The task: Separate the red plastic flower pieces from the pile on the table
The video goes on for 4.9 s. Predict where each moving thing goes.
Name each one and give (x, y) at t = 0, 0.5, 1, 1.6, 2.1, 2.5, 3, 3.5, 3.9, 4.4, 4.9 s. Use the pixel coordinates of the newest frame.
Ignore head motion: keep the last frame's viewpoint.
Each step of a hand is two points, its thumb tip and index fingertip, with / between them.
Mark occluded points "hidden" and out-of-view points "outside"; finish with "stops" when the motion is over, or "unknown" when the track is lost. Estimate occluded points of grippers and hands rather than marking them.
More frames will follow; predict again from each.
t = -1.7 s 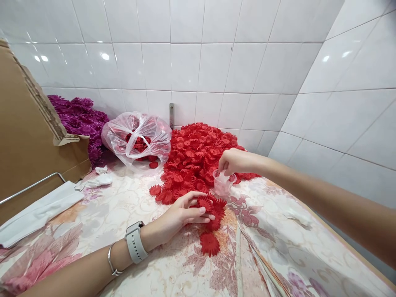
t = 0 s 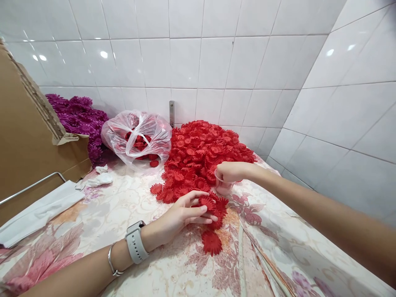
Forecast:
wet white tissue: (222, 181) (227, 173) (230, 170) (227, 173) (224, 172) (222, 175) (221, 174) (221, 173) (226, 167) (223, 172) (224, 168)
right hand: (227, 183)/(227, 186) (233, 161)/(223, 168) (232, 162)/(228, 167) (228, 170)/(226, 174) (226, 172)/(224, 176) (225, 175)/(226, 180) (218, 172)/(225, 177) (222, 175)/(221, 176) (221, 172)/(218, 175) (224, 172)/(218, 178) (226, 170)/(220, 175)

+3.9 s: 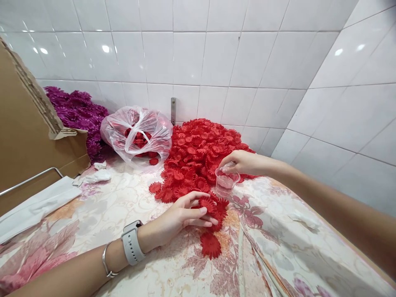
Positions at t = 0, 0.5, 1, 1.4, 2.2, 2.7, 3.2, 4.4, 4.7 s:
wet white tissue: (228, 167) (224, 172) (226, 168) (225, 171) (211, 188) (209, 190) (209, 190) (205, 190) (205, 192)
right hand: (223, 172)/(219, 175) (225, 172)/(219, 178) (227, 170)/(221, 175) (224, 171)/(222, 177) (214, 189)/(203, 188) (211, 194)/(200, 190) (205, 193)/(212, 205) (202, 191)/(202, 199) (203, 193)/(202, 202)

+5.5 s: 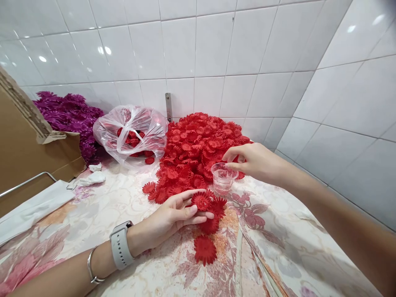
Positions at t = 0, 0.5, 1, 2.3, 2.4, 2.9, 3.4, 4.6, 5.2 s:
stack of red plastic flower pieces: (201, 202) (202, 204) (208, 213) (223, 195) (222, 197) (222, 199) (219, 205) (214, 212) (212, 211)
left hand: (201, 209)/(203, 190) (200, 212)/(204, 194) (207, 221)/(214, 205) (196, 200)/(194, 192) (197, 201)/(195, 193) (196, 197)/(197, 193) (197, 199)/(198, 194) (204, 212)/(201, 198) (207, 213)/(201, 198)
right hand: (225, 164)/(225, 167) (215, 189)/(198, 198) (221, 205)/(208, 217) (222, 191)/(220, 190) (219, 195)/(217, 195) (218, 196)/(212, 192) (214, 202)/(212, 203) (203, 208)/(202, 214) (205, 208)/(197, 201)

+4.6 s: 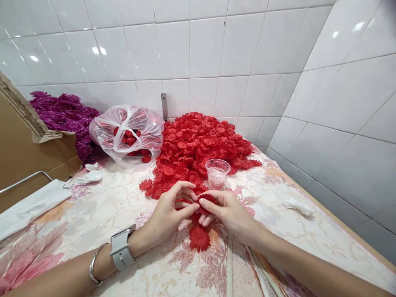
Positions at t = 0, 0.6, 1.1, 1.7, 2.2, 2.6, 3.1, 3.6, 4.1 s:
left hand: (198, 203)/(196, 191) (201, 204)/(196, 191) (199, 203)/(194, 190) (202, 205)/(201, 200) (200, 200)/(199, 204) (193, 193)/(186, 200) (190, 198)/(193, 195) (202, 209)/(202, 205) (197, 198)/(197, 204)
right hand: (196, 200)/(196, 206) (199, 200)/(192, 195) (196, 201)/(194, 208) (197, 197)/(203, 211) (195, 196)/(201, 214) (198, 196)/(200, 214) (201, 197)/(204, 212) (199, 197)/(206, 216) (196, 196)/(203, 211)

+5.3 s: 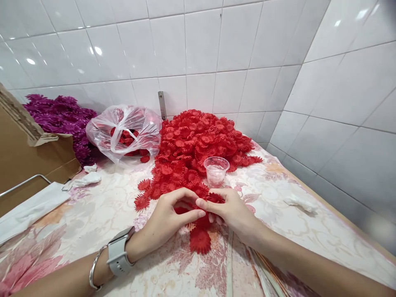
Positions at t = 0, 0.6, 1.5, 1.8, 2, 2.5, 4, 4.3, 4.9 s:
stack of red plastic flower pieces: (213, 200) (213, 190) (211, 195) (213, 198) (212, 199) (209, 205) (188, 201) (186, 204) (196, 208)
left hand: (205, 211)/(202, 207) (180, 191)/(180, 187) (160, 188)/(175, 164) (185, 201)/(196, 193) (201, 206)/(201, 206) (205, 207)/(199, 206) (197, 195)/(198, 203) (195, 195)/(192, 212) (210, 203)/(206, 216)
right hand: (194, 198)/(207, 209) (206, 184)/(207, 198) (203, 191)/(203, 200) (200, 195)/(204, 208) (199, 194)/(203, 209) (200, 208)/(211, 214) (208, 185)/(205, 173) (203, 189)/(200, 185) (203, 193)/(207, 204)

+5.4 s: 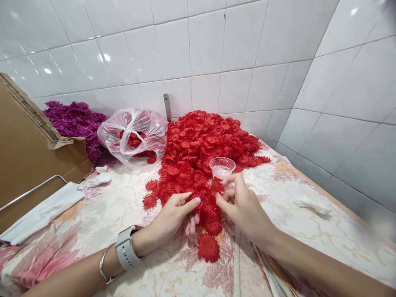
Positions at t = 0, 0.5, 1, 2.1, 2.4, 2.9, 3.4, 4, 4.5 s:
stack of red plastic flower pieces: (194, 205) (193, 212) (196, 216) (200, 213) (201, 224) (201, 221) (201, 221) (190, 200) (189, 204)
red plastic flower piece: hidden hidden (207, 210) (208, 197) (213, 208) (213, 205) (215, 208) (217, 192) (216, 200)
left hand: (204, 198)/(199, 214) (206, 201)/(187, 218) (209, 209)/(193, 225) (212, 209)/(213, 234) (216, 220)/(212, 244) (211, 215)/(209, 240) (208, 215)/(213, 242) (199, 194)/(206, 195) (207, 201)/(204, 208)
right hand: (219, 193)/(225, 189) (210, 198)/(208, 196) (203, 216)/(196, 213) (204, 197)/(209, 212) (201, 213)/(207, 220) (203, 205)/(205, 217) (207, 202)/(215, 218) (208, 192)/(212, 196) (204, 200)/(212, 216)

